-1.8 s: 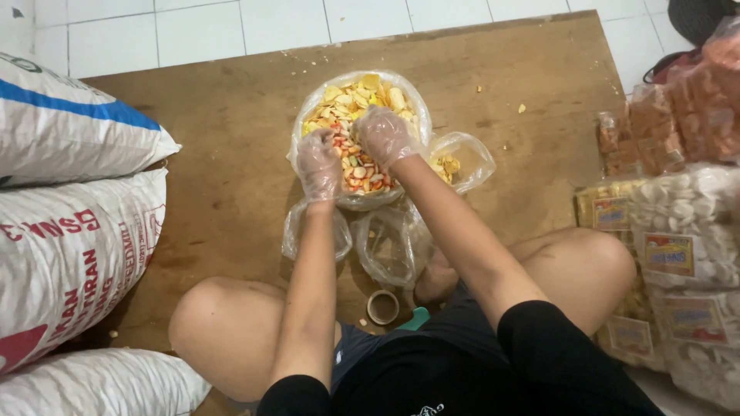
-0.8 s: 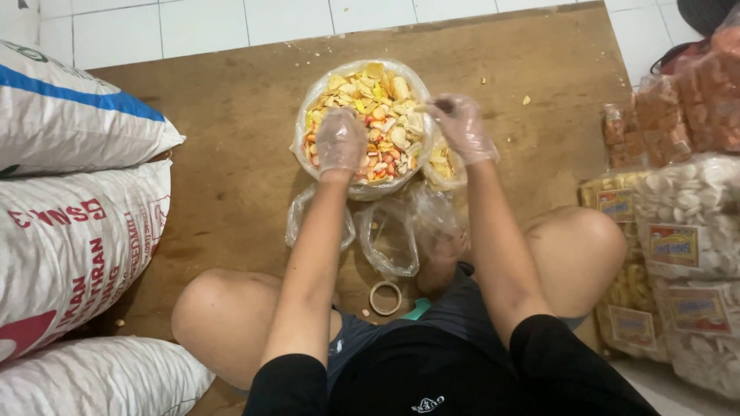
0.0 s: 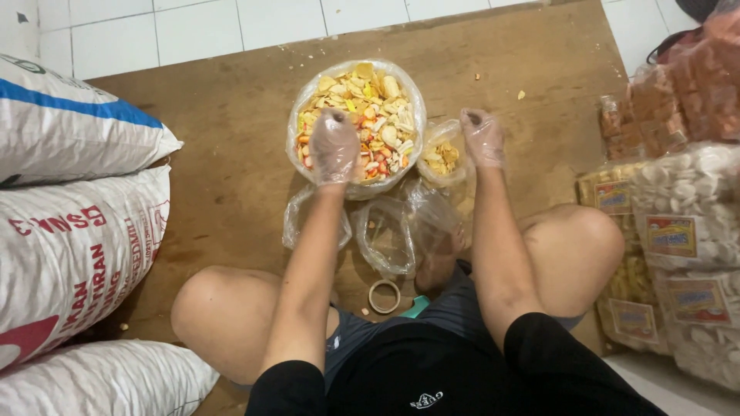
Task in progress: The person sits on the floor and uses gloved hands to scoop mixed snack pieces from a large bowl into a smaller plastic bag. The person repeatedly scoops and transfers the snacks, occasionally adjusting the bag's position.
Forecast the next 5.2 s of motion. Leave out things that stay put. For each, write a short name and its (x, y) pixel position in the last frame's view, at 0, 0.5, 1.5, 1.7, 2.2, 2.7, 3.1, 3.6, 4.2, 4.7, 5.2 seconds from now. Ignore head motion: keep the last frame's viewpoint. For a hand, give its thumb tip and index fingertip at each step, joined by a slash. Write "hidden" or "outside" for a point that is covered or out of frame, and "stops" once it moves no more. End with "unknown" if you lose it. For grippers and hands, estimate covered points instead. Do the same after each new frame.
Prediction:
handful of yellow crackers: (472, 119) (491, 120) hidden hidden hidden hidden hidden hidden hidden hidden hidden
handful of yellow crackers: hidden hidden hidden hidden (389, 91) (410, 118) (466, 140) (465, 155) hidden hidden hidden
left hand: (346, 113)/(354, 129) (461, 151)/(456, 148) (327, 117)/(321, 114) (326, 120)/(318, 118) (321, 120)/(318, 114) (382, 123)/(391, 125) (446, 156)/(442, 159) (455, 159)/(458, 156) (328, 131)/(325, 131) (330, 122)/(325, 128) (348, 106)/(339, 91)
right hand: (463, 114)/(465, 111) (484, 111)/(483, 108) (376, 107)/(375, 96) (378, 106)/(377, 99) (386, 92)/(378, 87) (409, 109)/(400, 108) (473, 135)/(470, 136) (461, 149)/(461, 149) (416, 115)/(424, 101) (387, 96)/(387, 83) (377, 100)/(387, 82)

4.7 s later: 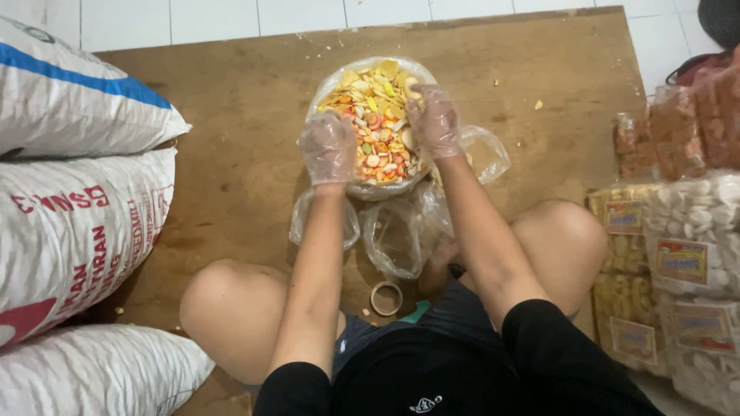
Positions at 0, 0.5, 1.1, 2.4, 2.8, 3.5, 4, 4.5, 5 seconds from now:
left hand: (348, 124)/(342, 130) (367, 109)/(360, 92) (373, 114)/(373, 109) (366, 119)/(351, 113) (365, 122)/(350, 113) (357, 114)/(353, 112) (349, 118)/(351, 128) (346, 116)/(344, 113) (349, 111)/(348, 109)
right hand: (407, 101)/(409, 88) (397, 104)/(408, 86) (390, 105)/(391, 80) (395, 89)/(416, 85) (390, 84)/(407, 73) (381, 114)/(380, 105) (375, 124)/(375, 113) (389, 117)/(392, 107) (353, 130)/(359, 106)

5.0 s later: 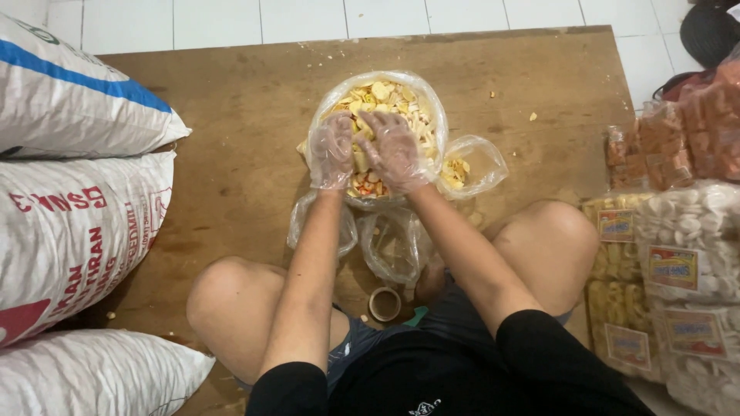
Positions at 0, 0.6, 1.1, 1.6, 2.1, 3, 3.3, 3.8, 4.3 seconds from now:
handful of yellow crackers: hidden hidden hidden (368, 136) (451, 126) (487, 167) hidden hidden hidden
left hand: (350, 121)/(349, 120) (322, 104)/(338, 109) (351, 158)/(328, 158) (344, 157)/(333, 153) (421, 142)/(416, 142) (492, 185)/(485, 174) (469, 158)/(463, 155) (371, 135)/(369, 126) (380, 120)/(381, 119)
right hand: (354, 140)/(360, 117) (378, 117)/(376, 111) (369, 151)/(371, 132) (365, 151)/(367, 140) (444, 134)/(453, 133) (489, 168)/(492, 162) (472, 128)/(474, 123) (379, 150)/(377, 128) (410, 116)/(408, 112)

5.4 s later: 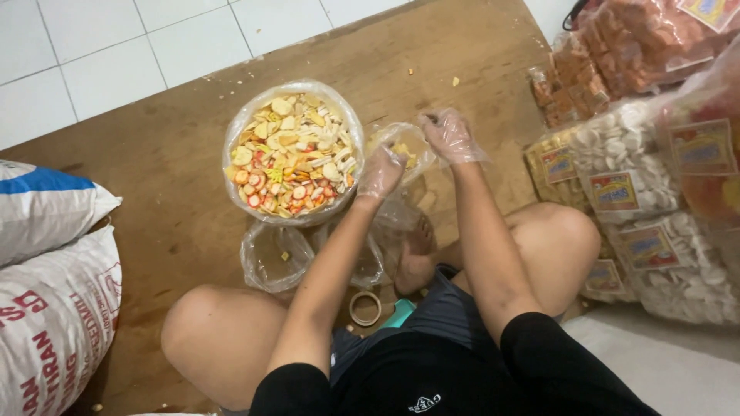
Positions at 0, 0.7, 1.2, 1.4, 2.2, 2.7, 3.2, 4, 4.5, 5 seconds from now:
handful of yellow crackers: hidden hidden hidden (280, 139) (338, 127) (405, 151) hidden hidden hidden hidden
left hand: (406, 151)/(396, 141) (288, 161)/(287, 154) (267, 166)/(271, 161) (263, 163)/(266, 159) (339, 155)/(338, 151) (393, 167)/(397, 169) (404, 146)/(401, 142) (279, 151)/(269, 150) (275, 156)/(273, 159) (267, 157)/(270, 160)
right hand: (423, 114)/(423, 113) (302, 144)/(294, 138) (281, 155)/(272, 147) (286, 140)/(279, 135) (330, 136)/(328, 115) (414, 163)/(406, 153) (416, 162)/(409, 148) (326, 118)/(325, 112) (282, 146)/(284, 126) (281, 137)/(276, 131)

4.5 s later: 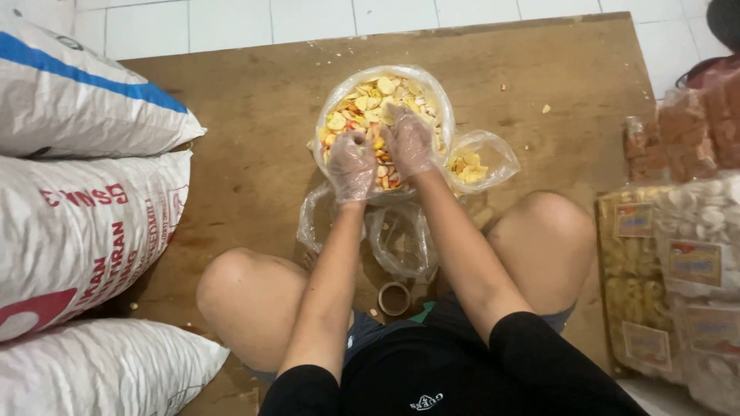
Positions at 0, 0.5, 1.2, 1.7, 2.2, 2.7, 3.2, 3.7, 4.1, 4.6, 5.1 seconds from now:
handful of yellow crackers: hidden (386, 121) (471, 125) (502, 162) hidden hidden hidden hidden hidden hidden hidden
handful of yellow crackers: hidden hidden hidden hidden hidden hidden (394, 133) (456, 122) (501, 150) (486, 157) hidden
left hand: (367, 141)/(364, 144) (363, 140)/(363, 143) (461, 156)/(454, 155) (483, 169)/(479, 159) (452, 166)/(454, 158) (373, 150)/(362, 139) (371, 131)/(371, 139) (410, 134)/(408, 133) (479, 177)/(473, 179) (491, 167)/(488, 160) (370, 122)/(360, 126)
right hand: (380, 134)/(388, 115) (382, 126)/(379, 118) (478, 127)/(479, 121) (501, 160)/(502, 157) (465, 127)/(467, 122) (392, 150)/(390, 142) (388, 147)/(392, 140) (452, 122)/(453, 114) (501, 151)/(495, 148) (494, 157)/(489, 150) (433, 118)/(433, 111)

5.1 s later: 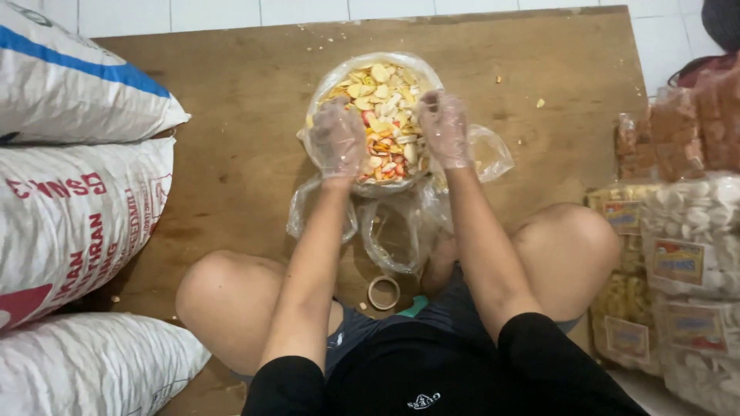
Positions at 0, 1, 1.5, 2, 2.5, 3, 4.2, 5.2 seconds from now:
left hand: (355, 109)/(344, 113) (323, 127)/(331, 121) (423, 135)/(426, 134) (477, 168)/(482, 159) (477, 164)/(471, 164) (382, 102)/(381, 105) (376, 123)/(380, 119) (358, 117)/(358, 109)
right hand: (420, 107)/(420, 99) (345, 115)/(349, 95) (449, 103)/(436, 121) (509, 148)/(497, 159) (482, 140)/(476, 152) (399, 114)/(395, 107) (380, 114)/(375, 105) (378, 113)/(369, 93)

